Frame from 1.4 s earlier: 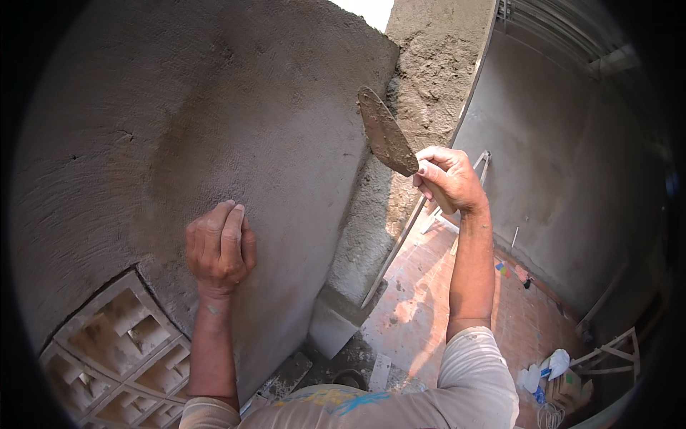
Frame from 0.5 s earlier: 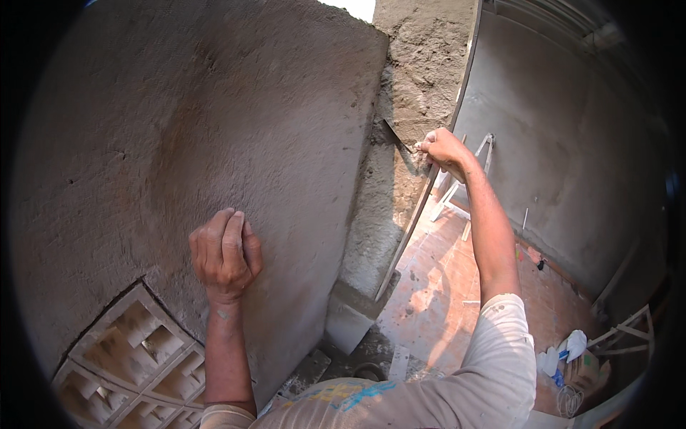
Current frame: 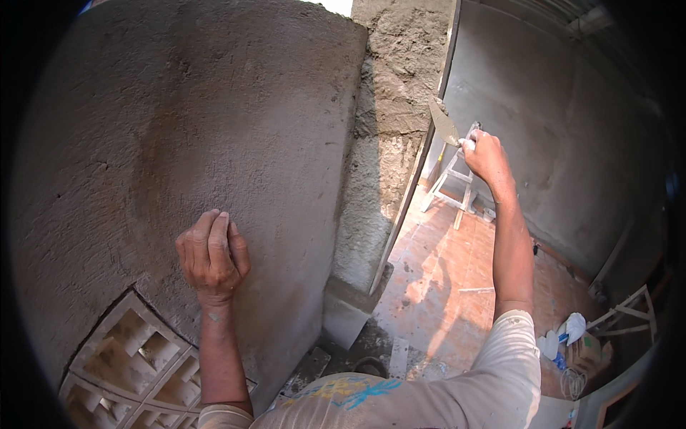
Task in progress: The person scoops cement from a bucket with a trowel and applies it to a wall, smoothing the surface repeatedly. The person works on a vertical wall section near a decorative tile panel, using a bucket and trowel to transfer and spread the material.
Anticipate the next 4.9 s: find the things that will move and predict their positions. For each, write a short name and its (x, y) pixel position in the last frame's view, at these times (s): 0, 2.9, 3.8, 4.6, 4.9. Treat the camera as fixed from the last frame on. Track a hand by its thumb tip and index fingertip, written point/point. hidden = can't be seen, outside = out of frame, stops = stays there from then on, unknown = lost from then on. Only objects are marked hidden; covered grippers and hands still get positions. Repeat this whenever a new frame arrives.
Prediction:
pointed steel trowel with wooden handle: (447, 129) (372, 375) (408, 259) (426, 140) (444, 151)
right hand: (467, 142)/(472, 139) (373, 384)/(378, 385) (429, 270)/(436, 260) (448, 156)/(452, 166) (463, 163)/(467, 172)

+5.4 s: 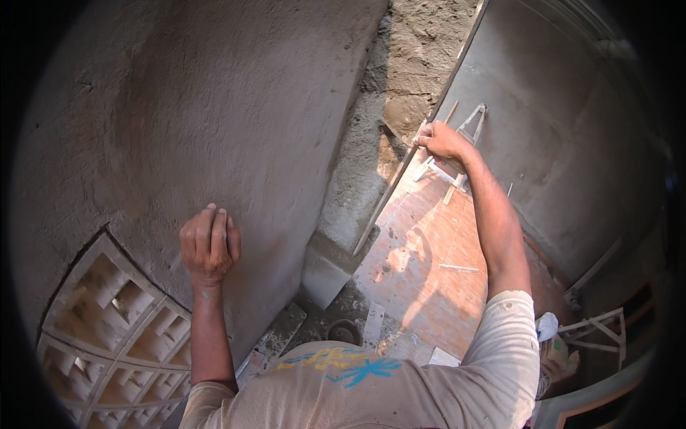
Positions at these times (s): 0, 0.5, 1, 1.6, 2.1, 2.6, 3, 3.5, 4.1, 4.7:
pointed steel trowel with wooden handle: (398, 139) (445, 116) (417, 114) (402, 151) (411, 154) (398, 171) (405, 156) (372, 239) (408, 165) (355, 200)
left hand: (223, 220)/(222, 212) (221, 220)/(220, 211) (222, 221)/(221, 214) (222, 222)/(221, 215) (219, 222)/(219, 214) (216, 223)/(216, 215) (216, 222)/(215, 214) (213, 222)/(211, 215) (209, 217)/(204, 211) (202, 222)/(196, 215)
right hand: (419, 141)/(427, 149) (466, 126)/(473, 138) (446, 129)/(454, 125) (415, 168)/(414, 178) (422, 174)/(418, 182) (408, 190)/(403, 197) (414, 177)/(409, 185) (372, 241)/(373, 246) (394, 199)/(393, 196) (360, 236)/(361, 230)

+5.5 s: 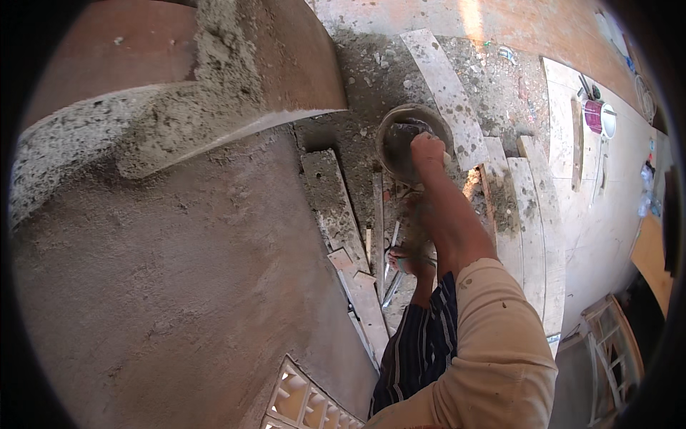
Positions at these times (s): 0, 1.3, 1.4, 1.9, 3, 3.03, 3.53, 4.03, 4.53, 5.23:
pointed steel trowel with wooden handle: (407, 131) (415, 158) (410, 145) (453, 176) hidden hidden hidden hidden hidden hidden
left hand: (192, 427)/outside outside outside unknown
right hand: (420, 148)/(421, 148) (429, 172)/(435, 170) (423, 166)/(431, 164) (478, 222)/(495, 193) unknown

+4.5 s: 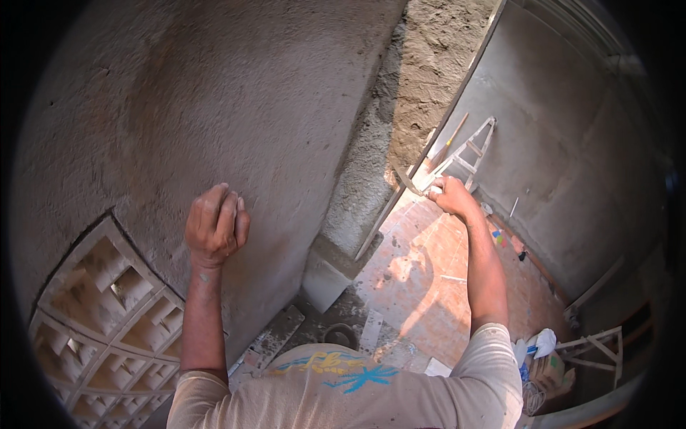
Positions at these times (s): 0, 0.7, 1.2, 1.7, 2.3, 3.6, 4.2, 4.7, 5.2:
pointed steel trowel with wooden handle: (408, 183) (400, 162) (439, 122) (405, 151) (418, 182) (369, 199) (433, 160) (424, 158) (424, 164)
right hand: (428, 195)/(433, 191) (423, 165)/(430, 171) (462, 142)/(468, 137) (422, 176)/(418, 181) (442, 190)/(446, 189) (410, 209)/(406, 201) (444, 185)/(441, 192) (432, 181)/(431, 188) (433, 188)/(429, 194)

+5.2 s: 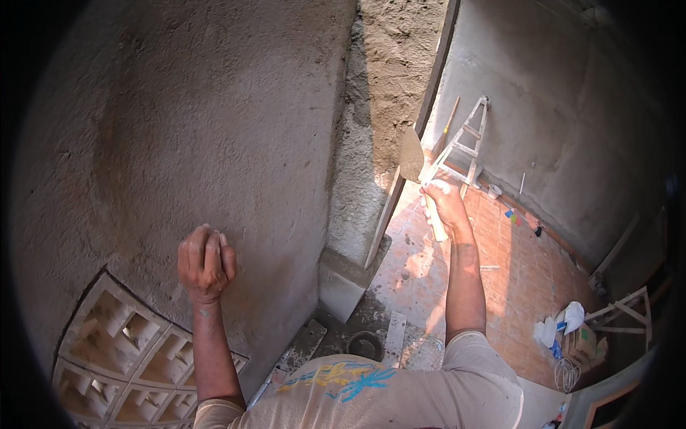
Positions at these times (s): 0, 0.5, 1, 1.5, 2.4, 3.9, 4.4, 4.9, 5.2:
pointed steel trowel with wooden handle: (412, 162) (392, 175) (400, 156) (402, 174) (450, 141) (357, 355) (357, 355) (360, 349) (373, 344)
right hand: (426, 185)/(422, 193) (413, 192)/(412, 200) (411, 176)/(410, 185) (397, 210)/(401, 212) (434, 174)/(433, 175) (364, 359)/(366, 361) (359, 362)/(361, 366) (362, 359)/(365, 362) (373, 359)/(378, 358)

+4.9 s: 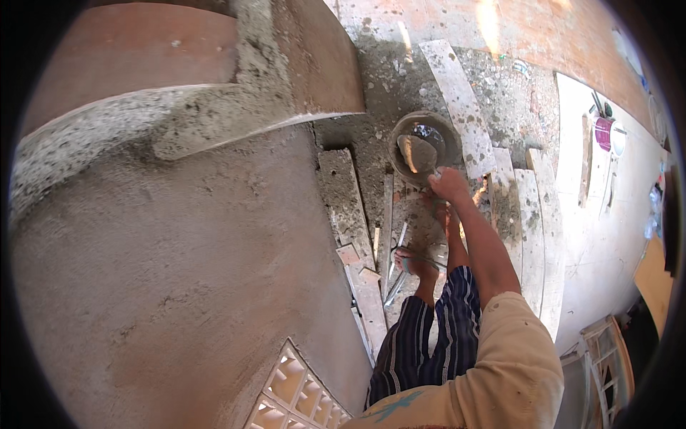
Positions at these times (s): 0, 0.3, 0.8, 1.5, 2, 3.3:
pointed steel trowel with wooden handle: (419, 157) (437, 169) hidden hidden hidden hidden
right hand: (433, 177)/(441, 173) (454, 203)/(462, 190) unknown

